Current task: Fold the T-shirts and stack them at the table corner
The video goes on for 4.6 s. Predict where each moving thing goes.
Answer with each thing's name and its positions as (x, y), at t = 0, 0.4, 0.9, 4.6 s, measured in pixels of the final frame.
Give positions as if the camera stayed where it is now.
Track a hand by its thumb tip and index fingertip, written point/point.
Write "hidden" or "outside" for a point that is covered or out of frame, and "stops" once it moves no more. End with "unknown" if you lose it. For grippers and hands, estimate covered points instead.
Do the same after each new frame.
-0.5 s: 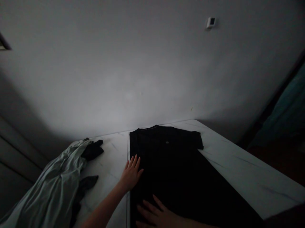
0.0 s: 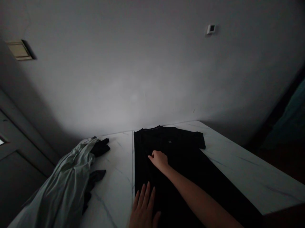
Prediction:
black T-shirt: (179, 176) (178, 176) (179, 176) (157, 154)
left hand: (155, 210)/(155, 189) (156, 211)/(156, 189) (138, 167)/(144, 161) (166, 125)/(165, 126)
right hand: (150, 156)/(152, 157) (150, 154)/(150, 153) (142, 167)/(142, 157) unknown

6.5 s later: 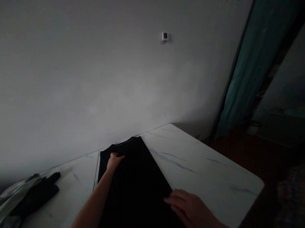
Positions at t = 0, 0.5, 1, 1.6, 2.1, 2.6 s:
black T-shirt: (136, 187) (134, 182) (132, 176) (132, 176) (133, 187) (138, 210)
left hand: (123, 156)/(117, 154) (121, 160)/(121, 152) (120, 159)/(120, 154) (118, 159)/(121, 156) (123, 159)/(119, 154) (147, 194)/(143, 197)
right hand: (173, 207)/(164, 201) (138, 152)/(139, 145) (140, 139)/(136, 139) (140, 137)/(138, 138) (145, 166)/(141, 159) (156, 191)/(150, 179)

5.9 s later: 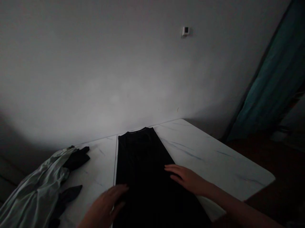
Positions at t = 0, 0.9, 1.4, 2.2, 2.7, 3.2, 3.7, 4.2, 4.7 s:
black T-shirt: (149, 179) (145, 157) (145, 157) (145, 157) (143, 157) (143, 157) (144, 156) (144, 156) (142, 159)
right hand: (171, 177)/(165, 172) (146, 132)/(145, 130) (145, 133)/(145, 130) (146, 141)/(143, 140) (134, 139)/(135, 139) (129, 139)/(130, 137) (129, 138)/(130, 136) (130, 137)/(128, 137) (125, 148)/(127, 141)

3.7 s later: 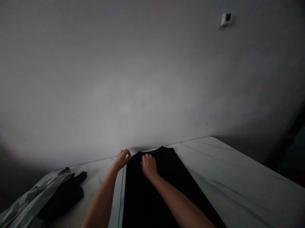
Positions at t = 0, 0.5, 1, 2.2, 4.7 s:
black T-shirt: (163, 195) (163, 195) (161, 202) (162, 197) outside
left hand: (130, 157)/(130, 157) (129, 158)/(131, 158) (134, 173)/(138, 168) (165, 180)/(163, 168) outside/(147, 216)
right hand: (142, 162)/(142, 160) (142, 161)/(140, 161) (137, 183)/(139, 168) (169, 156)/(169, 149) unknown

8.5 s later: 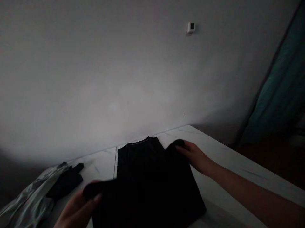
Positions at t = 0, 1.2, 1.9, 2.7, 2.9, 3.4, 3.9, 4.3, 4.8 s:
black T-shirt: (147, 187) (145, 164) (144, 170) (144, 173) (143, 172) (143, 160) (170, 156) (178, 153) (178, 155)
left hand: (102, 178)/(103, 172) (137, 153)/(137, 146) (139, 172)/(141, 161) (115, 167)/(116, 163) (128, 149)/(130, 146) (158, 137)/(159, 139) (173, 127)/(175, 127) (152, 133)/(151, 134) (154, 139)/(152, 139)
right hand: (174, 147)/(170, 148) (139, 151)/(138, 145) (141, 165)/(142, 156) (172, 165)/(172, 163) (171, 170)/(173, 170) (172, 175)/(174, 175) (195, 158)/(196, 161) (195, 144)/(201, 146) (183, 132)/(185, 134)

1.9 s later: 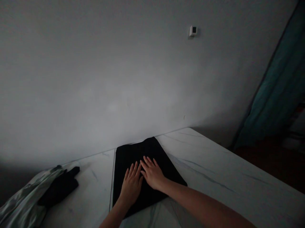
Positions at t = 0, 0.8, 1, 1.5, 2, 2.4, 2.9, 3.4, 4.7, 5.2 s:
black T-shirt: (144, 174) (145, 177) (144, 177) (142, 163) (171, 160) (178, 156) (178, 158) (187, 154) (194, 148) (191, 153)
left hand: (139, 176)/(140, 165) (114, 171)/(114, 166) (127, 152)/(130, 148) (158, 140)/(159, 141) (173, 129)/(175, 129) (152, 135)/(150, 136) (153, 142)/(151, 141) (164, 137)/(161, 135) (188, 165)/(183, 157) (166, 134)/(164, 138)
right hand: (141, 169)/(141, 159) (173, 168)/(173, 167) (172, 174)/(174, 174) (173, 179)/(174, 180) (196, 161)/(197, 165) (195, 146)/(201, 149) (183, 135)/(185, 137) (192, 129)/(192, 130) (221, 145)/(224, 147) (200, 137)/(200, 134)

